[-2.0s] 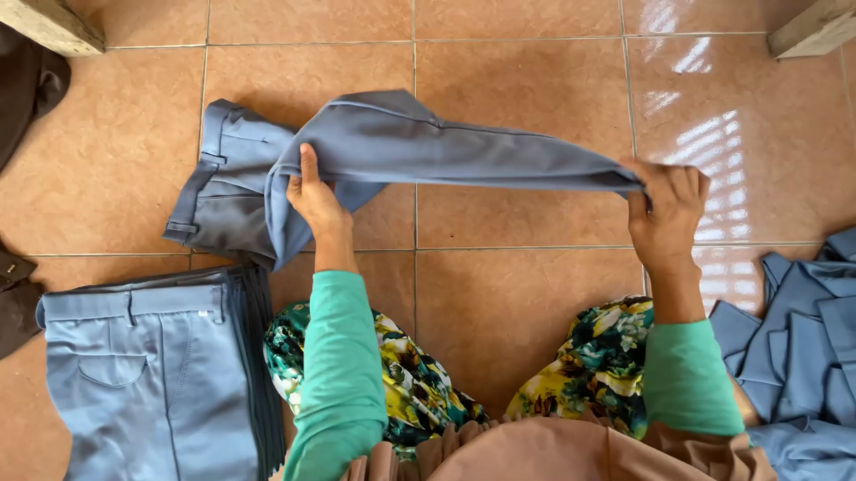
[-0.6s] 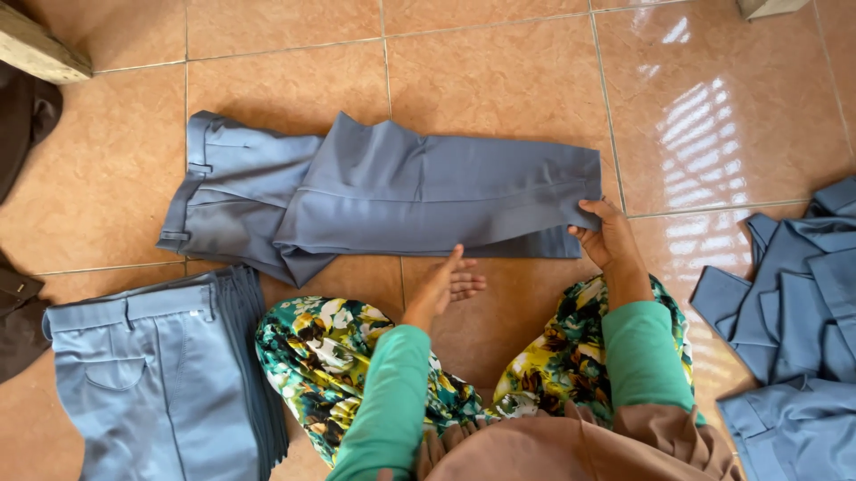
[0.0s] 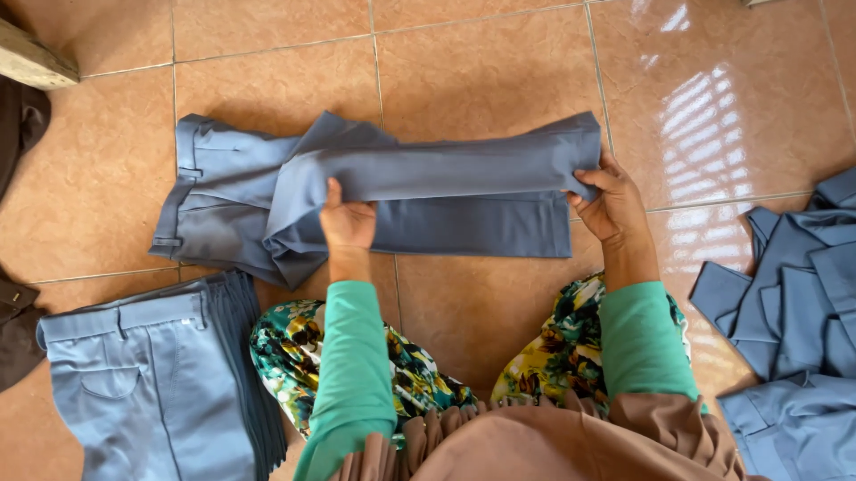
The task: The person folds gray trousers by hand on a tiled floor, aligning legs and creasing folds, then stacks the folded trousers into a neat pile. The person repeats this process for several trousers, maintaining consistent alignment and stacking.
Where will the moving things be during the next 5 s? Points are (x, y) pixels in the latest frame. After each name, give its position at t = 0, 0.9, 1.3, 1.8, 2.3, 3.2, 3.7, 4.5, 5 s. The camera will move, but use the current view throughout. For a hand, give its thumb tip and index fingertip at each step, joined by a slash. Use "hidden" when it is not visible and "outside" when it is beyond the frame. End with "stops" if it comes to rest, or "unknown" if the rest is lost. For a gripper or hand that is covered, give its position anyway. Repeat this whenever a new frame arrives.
gray-blue trousers: (374, 194) (371, 198) (372, 201) (368, 199) (373, 204) (369, 203) (402, 204) (482, 203) (459, 205)
left hand: (332, 175)/(345, 165) (359, 246)/(348, 241) (362, 247)/(353, 249) (362, 248)/(341, 251) (361, 248)/(336, 247) (480, 190)/(474, 160) (488, 213)/(472, 187) (487, 256)/(491, 249) (443, 257)/(436, 270)
right hand: (576, 176)/(582, 137) (554, 215)/(565, 200) (554, 221)/(570, 202) (551, 227)/(566, 221) (554, 229)/(574, 215) (555, 234)/(574, 221) (642, 204)/(638, 190) (735, 176)/(729, 145) (697, 189)/(695, 162)

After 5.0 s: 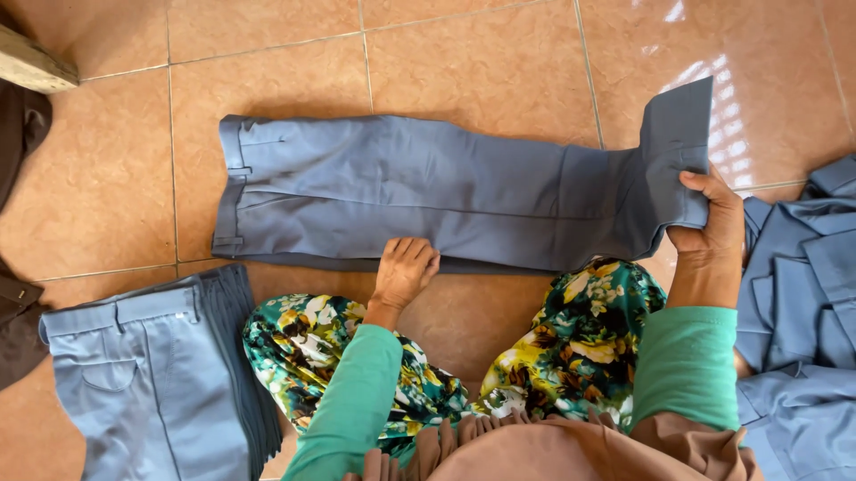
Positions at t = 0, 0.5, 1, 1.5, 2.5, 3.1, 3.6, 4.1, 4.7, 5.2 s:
gray-blue trousers: (448, 198) (439, 202) (388, 195) (388, 199) (428, 202) (437, 203) (423, 201) (432, 200) (414, 196) (410, 206)
left hand: (434, 250)/(427, 263) (470, 250)/(468, 240) (379, 199)/(416, 199) (415, 209)/(405, 193) (444, 232)/(443, 209) (304, 255)/(299, 244) (265, 236)/(246, 224) (291, 253)/(266, 265) (259, 242)/(224, 229) (368, 224)/(357, 211)
right hand: (683, 177)/(682, 151) (668, 173)/(664, 143) (423, 219)/(433, 185) (557, 211)/(574, 199) (545, 200)/(559, 173) (400, 270)/(394, 244) (400, 272)/(390, 238) (393, 278)/(385, 251) (408, 262)/(406, 262) (484, 207)/(485, 206)

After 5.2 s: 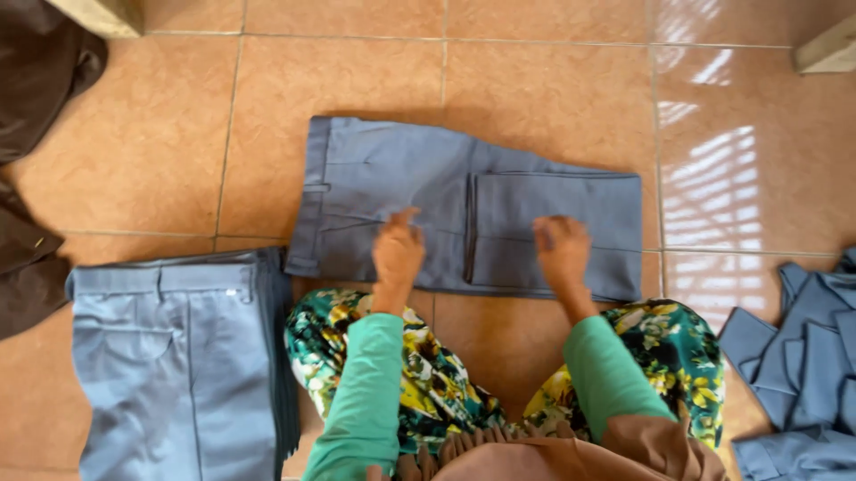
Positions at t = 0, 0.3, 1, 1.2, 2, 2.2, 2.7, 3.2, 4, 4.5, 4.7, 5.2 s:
gray-blue trousers: (465, 214) (461, 218) (480, 214) (483, 215) (467, 217) (470, 217) (502, 217) (539, 229) (494, 234) (498, 235) (466, 232) (488, 198)
left hand: (419, 225)/(412, 211) (489, 232)/(462, 208) (529, 193)/(531, 160) (581, 169)/(592, 135) (488, 222)/(489, 198) (486, 238)/(481, 210) (494, 267)/(493, 243) (550, 258)/(559, 247) (425, 270)/(393, 251) (462, 272)/(435, 271) (429, 266)/(427, 259) (539, 222)/(546, 226)
right hand: (538, 227)/(539, 226) (635, 200)/(643, 200) (554, 275)/(548, 272) (527, 261)/(527, 239) (581, 309)/(583, 310) (633, 262)/(639, 256) (683, 232)/(681, 208) (596, 207)/(614, 178) (549, 280)/(563, 247) (523, 324)/(540, 266) (524, 314)/(519, 265) (528, 289)/(528, 274)

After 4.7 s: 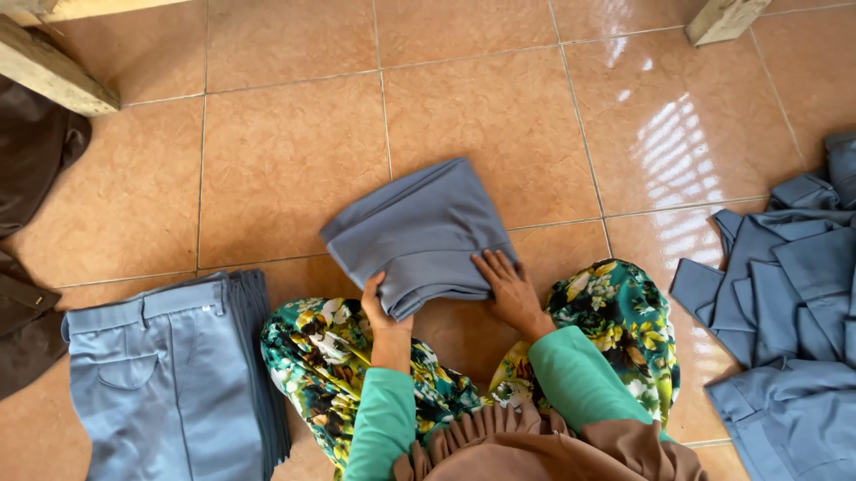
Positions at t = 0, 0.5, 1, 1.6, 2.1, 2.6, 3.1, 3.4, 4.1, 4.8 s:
gray-blue trousers: (421, 234) (433, 198) (458, 200) (468, 228) (473, 224) (477, 218) (476, 219) stops
left hand: (381, 264)/(385, 261) (465, 206)/(477, 210) (413, 234)/(406, 238) (388, 285)/(389, 275) (409, 298)/(401, 296) (402, 293)/(400, 292) (396, 290)/(396, 290) (407, 289)/(400, 289) (399, 286)/(394, 282) (402, 267)/(390, 263)
right hand: (488, 302)/(474, 256) (483, 275)/(488, 264) (504, 265)/(504, 250) (538, 258)/(537, 254) (541, 274)/(541, 269) (539, 275)/(545, 273) (549, 273)/(550, 271) (550, 273)/(550, 271) (537, 256)/(545, 266) (541, 237)/(546, 241)

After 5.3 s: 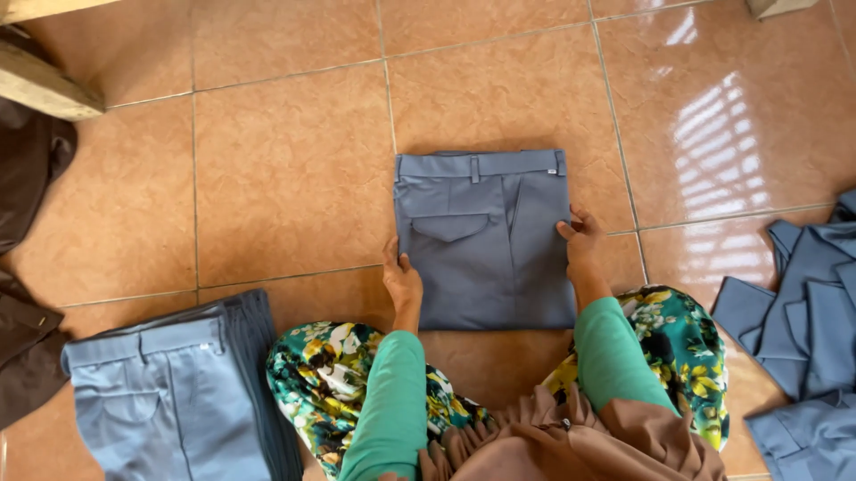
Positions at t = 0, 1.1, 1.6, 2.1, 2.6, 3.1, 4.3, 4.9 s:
gray-blue trousers: (484, 243) (487, 243) (487, 243) (496, 238) (318, 279) (163, 443) stops
left hand: (401, 254)/(393, 234) (493, 234)/(479, 204) (428, 255)/(395, 239) (442, 246)/(421, 252) (246, 284)/(224, 291) (110, 474)/outside (195, 369)/(157, 366) (290, 302)/(259, 287)
right hand: (558, 217)/(573, 204) (511, 220)/(530, 190) (545, 219)/(558, 193) (543, 221)/(567, 206) (351, 262)/(373, 230) (215, 447)/(238, 390) (198, 359)/(177, 334) (297, 290)/(283, 260)

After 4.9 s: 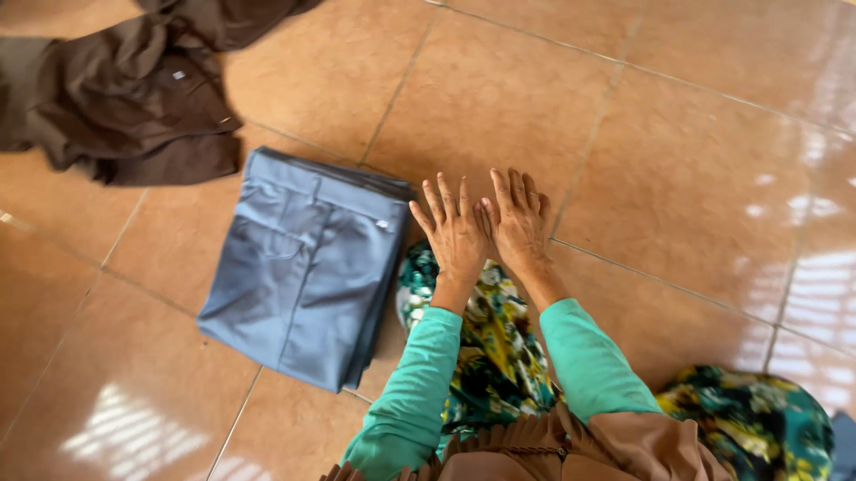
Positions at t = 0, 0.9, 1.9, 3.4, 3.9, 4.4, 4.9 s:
left hand: (478, 206)/(463, 179) (672, 270)/(673, 242) outside (844, 456)/(792, 437) outside/(820, 473) outside/(827, 430) (838, 414)/(818, 364)
right hand: (485, 200)/(494, 168) (685, 273)/(715, 257) outside outside outside (816, 473)/(849, 463) outside

